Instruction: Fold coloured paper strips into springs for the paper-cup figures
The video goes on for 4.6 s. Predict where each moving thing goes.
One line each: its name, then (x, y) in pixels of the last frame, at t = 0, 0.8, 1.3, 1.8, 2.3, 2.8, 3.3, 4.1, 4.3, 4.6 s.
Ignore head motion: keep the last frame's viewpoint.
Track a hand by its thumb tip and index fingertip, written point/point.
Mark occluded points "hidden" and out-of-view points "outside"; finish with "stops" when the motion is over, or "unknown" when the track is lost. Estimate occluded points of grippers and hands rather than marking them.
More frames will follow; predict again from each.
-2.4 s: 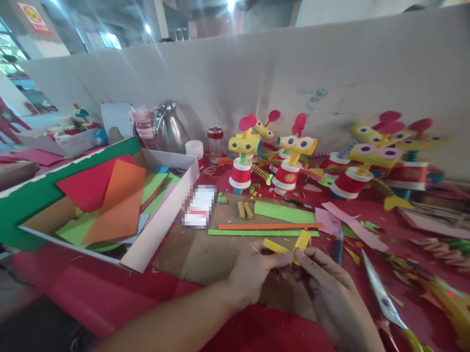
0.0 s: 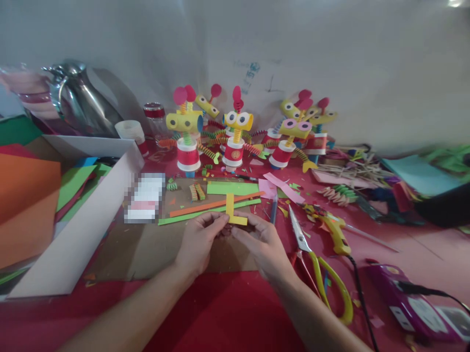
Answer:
yellow folded paper strip spring: (231, 215) (229, 220) (231, 220) (231, 222) (226, 215) (231, 220) (235, 224) (230, 220) (232, 218) (228, 221)
right hand: (232, 225)/(229, 214) (232, 225)/(228, 225) (233, 221)/(234, 231) (232, 223)/(237, 232) (232, 221)/(234, 217) (234, 219)/(233, 218) (232, 224)/(231, 221) (231, 224)/(231, 222) (232, 225)/(233, 220) (230, 227)/(228, 223)

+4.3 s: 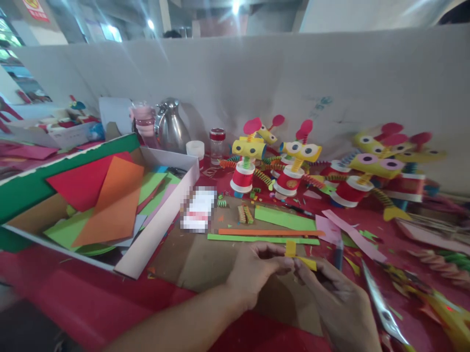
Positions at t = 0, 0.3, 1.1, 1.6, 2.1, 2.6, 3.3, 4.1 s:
yellow folded paper strip spring: (294, 257) (290, 260) (289, 259) (278, 247) (293, 255) (293, 256) (294, 256) (298, 260)
left hand: (299, 260)/(288, 256) (294, 258)/(284, 262) (295, 262)/(283, 261) (298, 260)/(290, 256) (280, 258)/(288, 258) (295, 255)/(292, 259) (297, 259)/(296, 267) (304, 262)/(297, 267)
right hand: (293, 265)/(291, 259) (291, 268)/(286, 261) (291, 267)/(287, 263) (291, 262)/(288, 258) (299, 258)/(294, 260) (296, 260)/(292, 255) (299, 260)/(299, 259) (300, 263)/(301, 266)

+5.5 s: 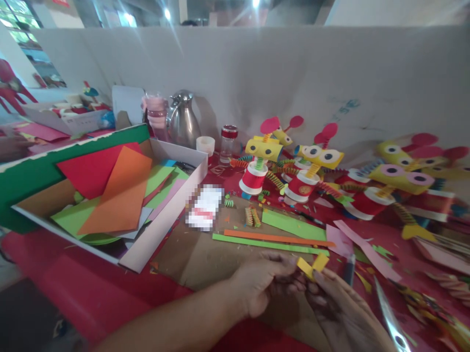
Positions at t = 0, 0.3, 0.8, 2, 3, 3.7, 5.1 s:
yellow folded paper strip spring: (312, 270) (300, 261) (267, 232) (262, 236) (260, 236) (261, 242) (264, 240)
left hand: (300, 258)/(297, 267) (295, 262)/(286, 256) (260, 236)/(260, 233) (265, 239)/(259, 239) (262, 240)/(258, 240) (260, 245)/(257, 238) (263, 240)/(262, 236)
right hand: (314, 275)/(315, 271) (305, 264)/(305, 262) (271, 236)/(269, 235) (262, 247)/(257, 236) (265, 243)/(262, 237) (266, 244)/(262, 243) (265, 245)/(263, 237)

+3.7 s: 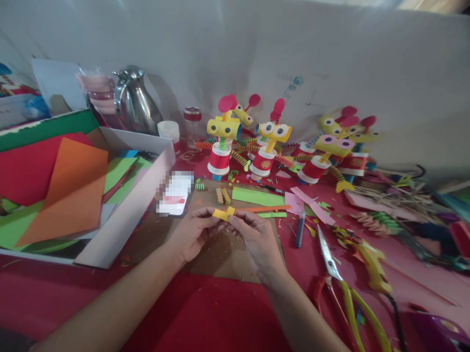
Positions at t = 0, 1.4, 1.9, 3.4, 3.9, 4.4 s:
left hand: (226, 218)/(222, 212) (226, 213)/(226, 210) (227, 216)/(226, 214) (227, 218)/(222, 211) (230, 225)/(233, 217) (226, 218)/(225, 215)

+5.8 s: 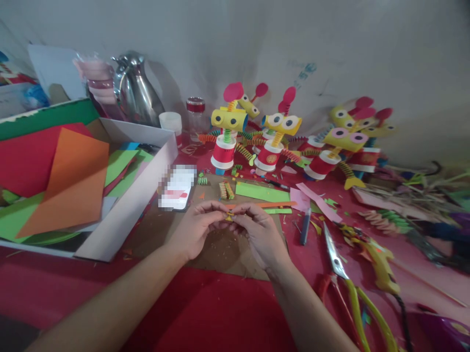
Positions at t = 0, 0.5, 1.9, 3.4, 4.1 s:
left hand: (228, 214)/(229, 212) (231, 215)/(231, 211) (222, 215)/(234, 212) (225, 218)/(243, 208) (232, 216)/(243, 208)

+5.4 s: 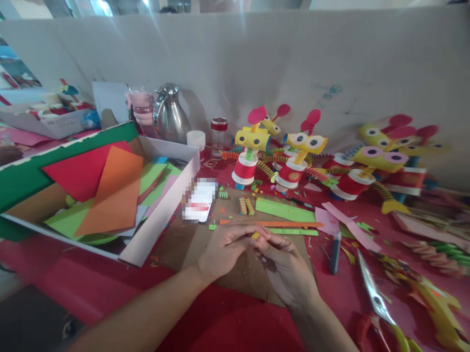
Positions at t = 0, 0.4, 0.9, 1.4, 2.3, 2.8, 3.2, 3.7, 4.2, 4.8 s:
yellow folded paper strip spring: (255, 237) (255, 238) (256, 232) (254, 229) (256, 228) (256, 229) (257, 235) (256, 225) stops
left hand: (262, 239)/(275, 236) (263, 242)/(272, 239) (260, 237)/(270, 233) (260, 235)/(267, 226) (256, 228)/(262, 227) (255, 230)/(253, 232) (254, 231)/(256, 230) (252, 227)/(256, 222) (251, 225)/(256, 218) (253, 226)/(252, 219)
right hand: (258, 239)/(258, 239) (258, 240)/(256, 239) (257, 236)/(253, 241) (261, 230)/(256, 234) (264, 226)/(256, 240) (254, 237)/(253, 219) (262, 238)/(255, 224) (259, 233)/(258, 222) (259, 234)/(262, 219) (256, 234)/(258, 224)

